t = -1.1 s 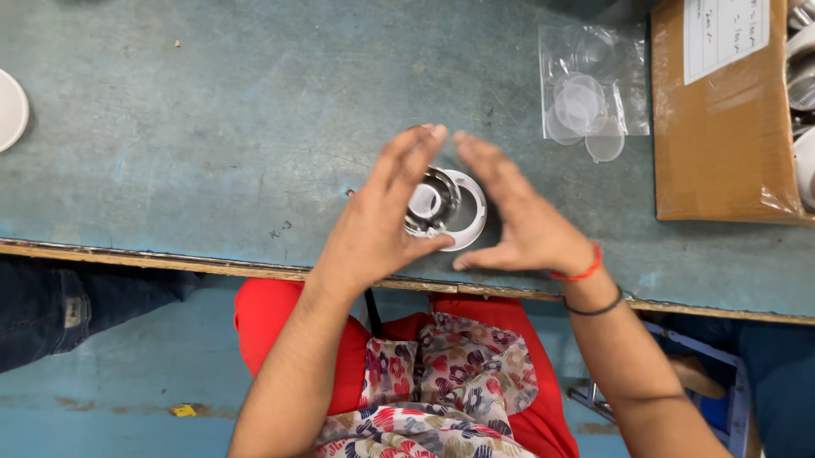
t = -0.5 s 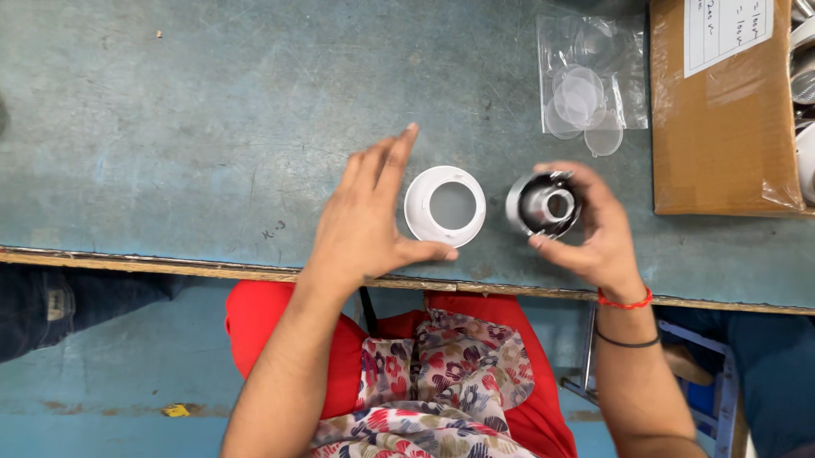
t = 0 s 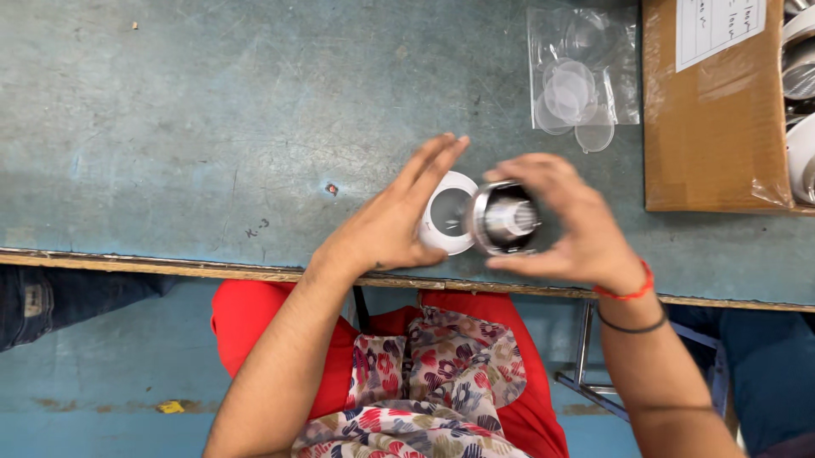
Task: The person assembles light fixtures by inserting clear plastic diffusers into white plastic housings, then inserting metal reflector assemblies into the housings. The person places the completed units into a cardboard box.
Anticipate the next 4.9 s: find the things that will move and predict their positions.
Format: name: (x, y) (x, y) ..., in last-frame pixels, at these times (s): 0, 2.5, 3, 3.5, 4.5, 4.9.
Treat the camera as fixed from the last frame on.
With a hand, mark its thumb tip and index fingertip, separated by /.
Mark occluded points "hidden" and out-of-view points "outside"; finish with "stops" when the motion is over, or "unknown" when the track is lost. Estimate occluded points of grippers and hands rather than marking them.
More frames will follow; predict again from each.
white plastic housing: (448, 212) outside outside stops
metal reflector assembly: (506, 218) outside outside outside stops
white plastic housing: hidden outside outside outside (369, 147) (369, 147)
white plastic housing: hidden outside outside outside (270, 138) (270, 138)
left hand: (440, 256)/(457, 141) (380, 98)/(335, 60) (73, 100)/(43, 93) outside outside outside
right hand: (494, 263)/(505, 167) outside (208, 111)/(182, 18) outside outside outside

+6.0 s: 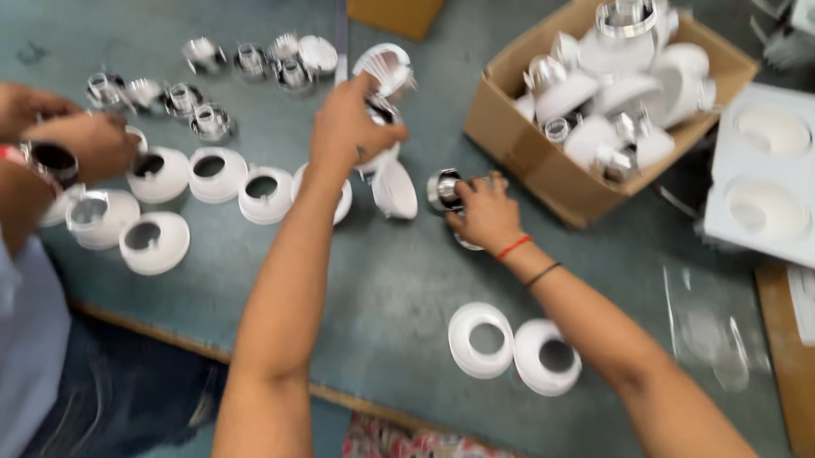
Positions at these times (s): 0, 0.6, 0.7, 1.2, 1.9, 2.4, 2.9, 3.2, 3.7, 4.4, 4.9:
white plastic housing: (548, 356) (548, 356) (548, 356) (548, 356) (574, 407) (571, 422) (578, 429) (607, 454) (602, 453) (595, 451) (594, 334)
white plastic housing: (480, 340) (480, 340) (480, 340) (480, 340) (480, 340) (480, 340) (480, 340) (480, 340) (480, 340) (480, 340) (498, 325)
metal reflector assembly: (447, 191) (621, 341) (627, 382) (617, 413) (614, 413) (623, 434) (616, 432) (631, 446) (619, 443) (628, 453) (639, 332)
metal reflector assembly: (469, 237) (574, 309) stops
metal reflector assembly: (379, 114) (465, 276) stops
metal reflector assembly: (385, 70) (470, 240) stops
metal reflector assembly: (494, 152) (583, 257) stops
left hand: (399, 135)/(375, 92) (516, 409)/(506, 375) outside outside (586, 442)/(571, 346) (557, 441)/(583, 339) (569, 457)/(584, 338) outside/(585, 352) (592, 436)/(582, 363) (497, 342)/(503, 310) (497, 354)/(488, 311)
right hand: (452, 217)/(457, 187) (586, 338)/(614, 313) (592, 375)/(619, 343) (573, 406)/(603, 356) (598, 436)/(593, 368) (597, 447)/(593, 382) (582, 442)/(589, 381) outside/(713, 361) outside/(810, 330) outside/(566, 369) (606, 348)/(622, 303)

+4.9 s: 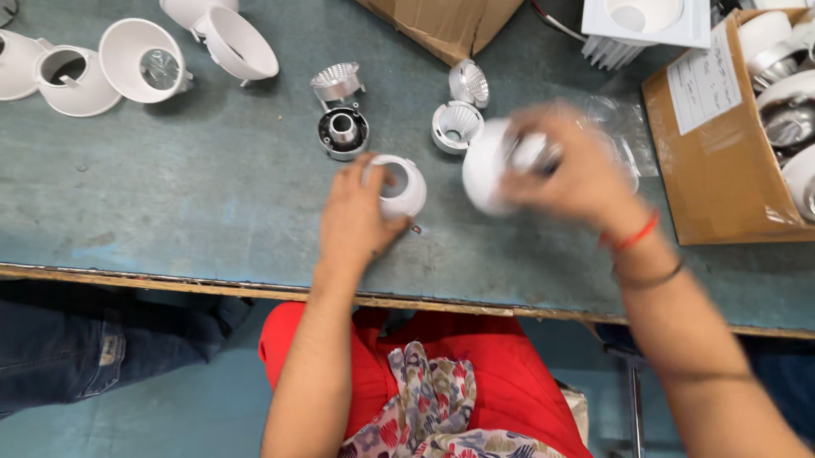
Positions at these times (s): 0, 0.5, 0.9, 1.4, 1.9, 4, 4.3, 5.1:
white plastic housing: (396, 186) (431, 203) (443, 219) (467, 226) (460, 236) hidden hidden hidden
metal reflector assembly: (456, 126) (456, 126) (506, 191) (533, 230) (489, 227) hidden hidden hidden
metal reflector assembly: (343, 131) (343, 131) (343, 131) (343, 131) (343, 131) (395, 160) (400, 165) (400, 165)
metal reflector assembly: (337, 84) (337, 84) (337, 84) (337, 84) (337, 84) (396, 101) (418, 100) (418, 100)
metal reflector assembly: (469, 84) (469, 84) (469, 84) (469, 84) (469, 84) (469, 84) (460, 108) (465, 106)
left hand: (408, 224)/(388, 178) (437, 248)/(417, 159) (443, 259)/(445, 166) (460, 272)/(465, 163) (465, 280)/(464, 169) (413, 184)/(399, 136) (329, 90)/(287, 65) outside
right hand: (504, 179)/(513, 126) (470, 14)/outside (530, 207)/(525, 181) (512, 258)/(536, 196) (470, 260)/(487, 185) outside (436, 130)/(448, 90) (435, 133)/(453, 92)

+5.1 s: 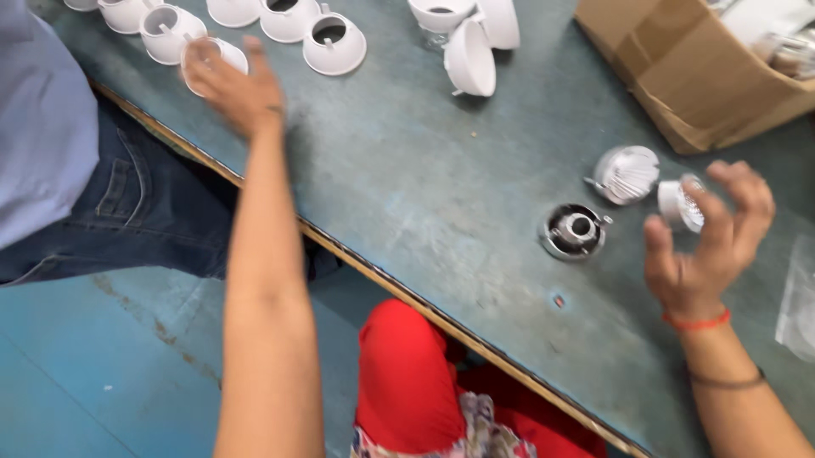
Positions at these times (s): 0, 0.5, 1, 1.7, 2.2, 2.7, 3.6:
metal reflector assembly: (573, 232) (573, 232) (573, 232) (558, 222) (645, 363) (637, 355) (627, 351)
white plastic housing: (216, 64) (215, 72) (444, 254) (579, 318) (594, 328) (593, 333) (610, 379)
white plastic housing: (172, 33) (189, 27) (400, 187) (493, 225) stops
left hand: (254, 43)/(201, 37) (188, 21)/(189, 13) (438, 232)/(427, 195) (570, 364)/(564, 268) (587, 369)/(587, 290) (588, 382)/(585, 280) (602, 419)/(672, 302)
right hand: (628, 217)/(674, 186) (217, 124)/(203, 65) (454, 284)/(473, 257) (526, 242)/(549, 193) (602, 389)/(651, 329) (591, 376)/(671, 319) (591, 390)/(681, 323)

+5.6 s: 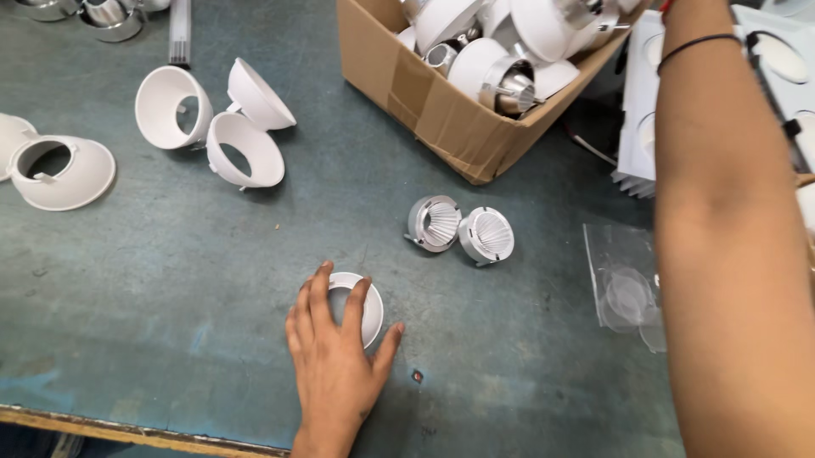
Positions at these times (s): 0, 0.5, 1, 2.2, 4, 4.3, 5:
metal reflector assembly: (486, 235) (486, 235) (486, 235) (496, 374) hidden hidden hidden
white plastic housing: (349, 309) (384, 308) (419, 335) (463, 380) hidden hidden hidden
left hand: (398, 329)/(361, 278) (412, 343)/(364, 262) (428, 381)/(409, 277) (481, 425)/(483, 307) (425, 306)/(387, 248) (424, 304)/(394, 254) (262, 187)/(214, 79)

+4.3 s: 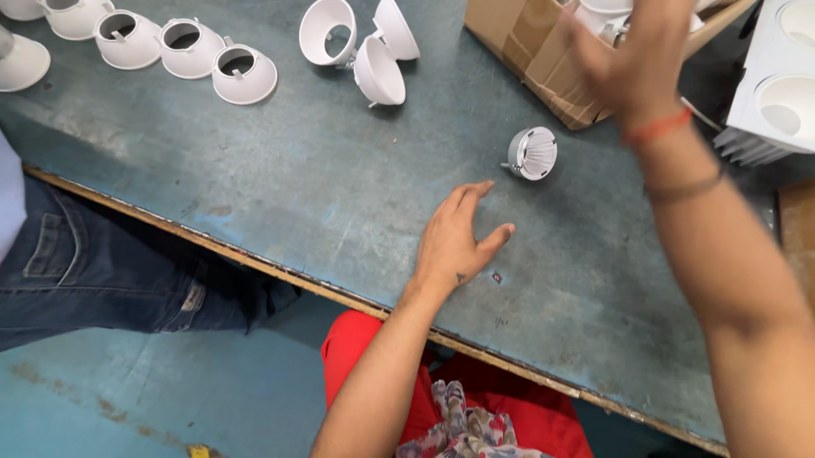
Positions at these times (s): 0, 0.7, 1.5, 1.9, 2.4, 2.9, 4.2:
white plastic housing: (327, 32) (327, 32) (346, 106) (379, 152) (547, 295) stops
white plastic housing: (379, 71) (379, 71) (412, 121) (533, 234) (567, 312) stops
white plastic housing: (396, 28) (396, 28) (396, 28) (396, 28) (396, 28) (504, 155) (539, 238)
left hand: (509, 230)/(488, 183) (377, 118)/(361, 16) (353, 125)/(341, 108) (348, 119)/(356, 110) (419, 147)/(396, 119) (458, 164)/(452, 156) (532, 290)/(522, 238)
right hand: (561, 70)/(587, 37) (528, 220)/(542, 196) (403, 136)/(413, 100) (533, 226)/(531, 191) (677, 263)/(701, 243) (676, 253)/(700, 247) (659, 259)/(692, 233)

